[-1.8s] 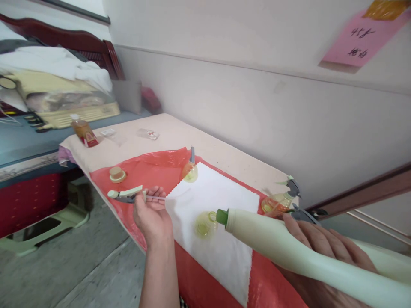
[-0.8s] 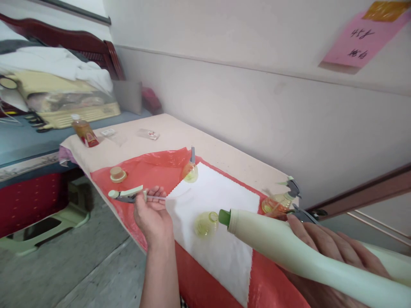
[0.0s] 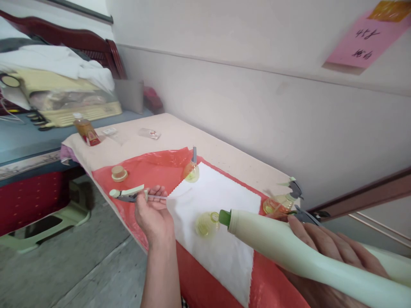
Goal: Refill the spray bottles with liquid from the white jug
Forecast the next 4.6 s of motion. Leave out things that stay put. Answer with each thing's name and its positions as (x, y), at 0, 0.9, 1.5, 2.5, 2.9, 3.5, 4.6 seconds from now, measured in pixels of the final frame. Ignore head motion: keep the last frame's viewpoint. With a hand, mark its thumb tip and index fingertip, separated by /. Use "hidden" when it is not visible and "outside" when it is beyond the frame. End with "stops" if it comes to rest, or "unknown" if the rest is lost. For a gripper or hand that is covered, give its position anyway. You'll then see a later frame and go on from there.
white jug with green spout: (317, 257) (317, 257) (318, 257) (263, 182) (241, 181) stops
ribbed yellow spray bottle: (206, 225) (206, 225) (206, 225) (206, 225) (206, 225) (219, 227) (291, 258)
grey and pale green spray head: (130, 194) (130, 194) (130, 195) (131, 193) (134, 192) (175, 185) (259, 213)
left hand: (143, 190)/(149, 190) (143, 190)/(149, 190) (142, 190)/(148, 190) (144, 189)/(151, 189) (146, 189)/(153, 188) (180, 184)/(183, 185) (253, 213)/(253, 213)

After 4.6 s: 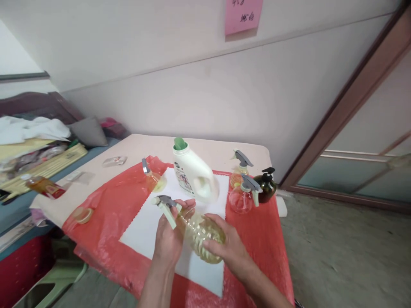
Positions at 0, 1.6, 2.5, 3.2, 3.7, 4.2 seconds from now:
ribbed yellow spray bottle: (203, 236) (187, 233) (282, 227) (267, 213) stops
grey and pale green spray head: (167, 206) (152, 205) (361, 220) (284, 195) stops
left hand: (175, 205)/(183, 205) (161, 207)/(167, 208) (201, 230)/(191, 208) (203, 224)/(198, 209) (164, 201)/(164, 200) (148, 163)/(151, 165)
right hand: (203, 242)/(202, 220) (204, 226)/(194, 225) (270, 233)/(281, 210) (271, 216)/(290, 203) (228, 234)/(233, 224) (218, 229)/(219, 216)

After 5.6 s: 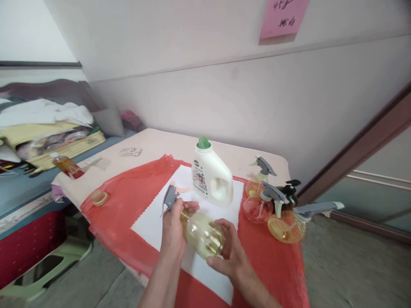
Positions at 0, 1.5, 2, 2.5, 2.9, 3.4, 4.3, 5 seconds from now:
white jug with green spout: (211, 175) (211, 175) (211, 175) (211, 176) (215, 181) (245, 237) (247, 226) (250, 223)
smooth yellow spray bottle: (203, 234) (183, 220) stops
grey spray head with peach trigger: (172, 198) (93, 214) (103, 209) (106, 208) (103, 207) (96, 212) stops
left hand: (181, 198)/(187, 208) (98, 208)/(115, 208) (107, 203)/(122, 205) (110, 203)/(124, 206) (109, 203)/(123, 205) (102, 207)/(118, 207) stops

